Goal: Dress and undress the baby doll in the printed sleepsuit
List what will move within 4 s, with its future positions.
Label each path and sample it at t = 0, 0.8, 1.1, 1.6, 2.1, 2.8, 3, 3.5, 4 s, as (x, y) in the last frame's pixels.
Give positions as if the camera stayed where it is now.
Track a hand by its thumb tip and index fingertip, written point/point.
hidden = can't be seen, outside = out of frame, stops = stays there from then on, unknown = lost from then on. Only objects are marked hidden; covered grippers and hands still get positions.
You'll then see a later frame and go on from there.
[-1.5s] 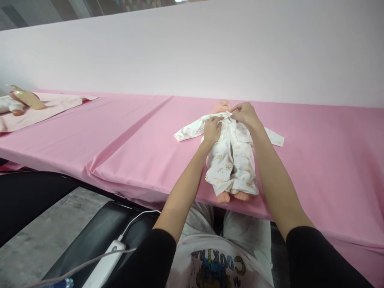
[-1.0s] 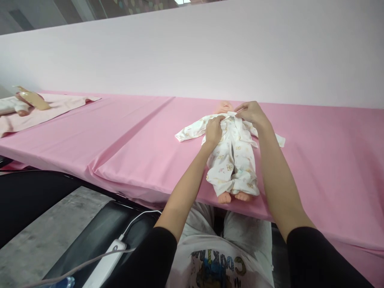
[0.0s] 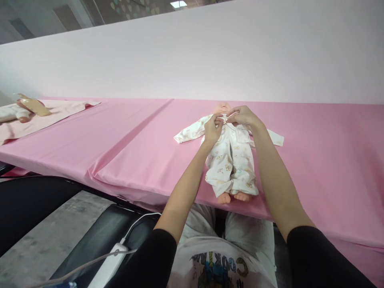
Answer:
left hand: (222, 122)/(224, 117) (220, 123)/(223, 119) (221, 121)/(221, 117) (219, 124)/(219, 116) (220, 123)/(220, 117) (220, 122)/(218, 117) (220, 122)/(216, 116) (219, 125)/(222, 123) (220, 132)/(225, 131)
right hand: (228, 122)/(226, 117) (228, 122)/(224, 119) (226, 121)/(223, 118) (223, 122)/(221, 118) (223, 122)/(223, 114) (223, 124)/(223, 119) (224, 124)/(223, 121) (225, 124)/(223, 123) (225, 132)/(221, 125)

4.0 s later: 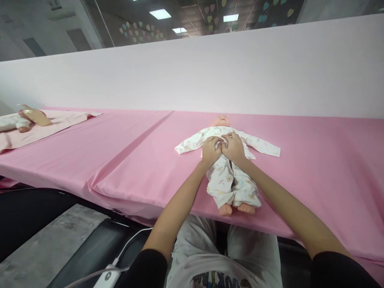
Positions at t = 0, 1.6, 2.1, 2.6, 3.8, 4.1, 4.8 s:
right hand: (225, 143)/(221, 137) (230, 142)/(224, 140) (229, 143)/(224, 140) (233, 139)/(228, 136) (230, 140)/(228, 135) stops

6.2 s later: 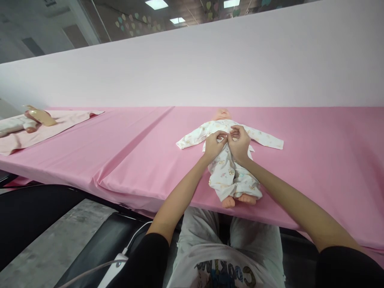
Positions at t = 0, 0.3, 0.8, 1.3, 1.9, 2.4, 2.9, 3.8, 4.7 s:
left hand: (227, 137)/(229, 136) (227, 137)/(228, 136) (225, 137)/(226, 134) (224, 134)/(226, 134) (221, 132)/(224, 133) (220, 135)/(225, 134) (225, 137)/(226, 134) (226, 137)/(222, 133) (224, 136)/(222, 132)
right hand: (230, 135)/(231, 128) (231, 134)/(229, 128) (228, 136)/(225, 129) (227, 138)/(225, 129) (226, 135)/(221, 133) (226, 138)/(219, 136) (228, 138)/(220, 134) (232, 132)/(228, 126) (228, 135)/(224, 130)

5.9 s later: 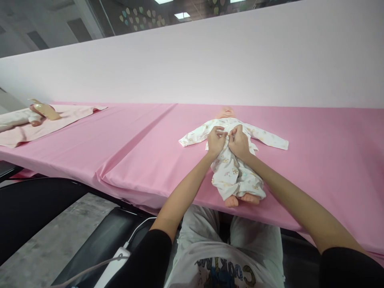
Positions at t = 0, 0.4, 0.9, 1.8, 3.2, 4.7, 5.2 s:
left hand: (227, 133)/(225, 130) (226, 132)/(226, 131) (227, 137)/(229, 132) (234, 133)/(222, 147) (233, 135)/(223, 147) stops
right hand: (232, 136)/(234, 133) (231, 133)/(236, 131) (231, 134)/(228, 133) (225, 143)/(232, 151) (234, 118)/(232, 119) (235, 119)/(236, 115) (234, 121)/(234, 116)

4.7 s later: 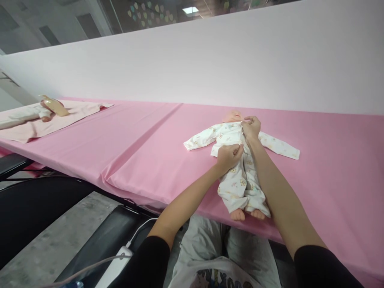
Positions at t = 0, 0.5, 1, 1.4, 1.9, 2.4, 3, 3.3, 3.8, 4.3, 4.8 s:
right hand: (244, 124)/(244, 120) (242, 126)/(242, 122) (241, 126)/(239, 123) (241, 126)/(239, 122) (247, 124)/(248, 122) (234, 130)/(239, 129) (243, 129)/(242, 132) (239, 130)/(241, 131) (245, 128)/(243, 129) (244, 130)/(245, 127) (242, 130)/(244, 127)

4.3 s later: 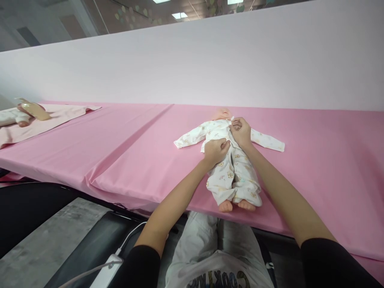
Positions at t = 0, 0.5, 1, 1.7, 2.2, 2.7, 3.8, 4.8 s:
left hand: (228, 142)/(220, 149) (228, 142)/(220, 149) (229, 141)/(220, 149) (228, 142)/(220, 150) (228, 142)/(220, 149) (228, 142)/(220, 149) (217, 131)/(217, 141) (219, 132)/(218, 142)
right hand: (231, 126)/(232, 123) (230, 126)/(232, 123) (229, 127)/(229, 124) (229, 127)/(229, 125) (229, 129)/(228, 125) (234, 129)/(235, 123) (230, 134)/(231, 139) (232, 133)/(232, 138)

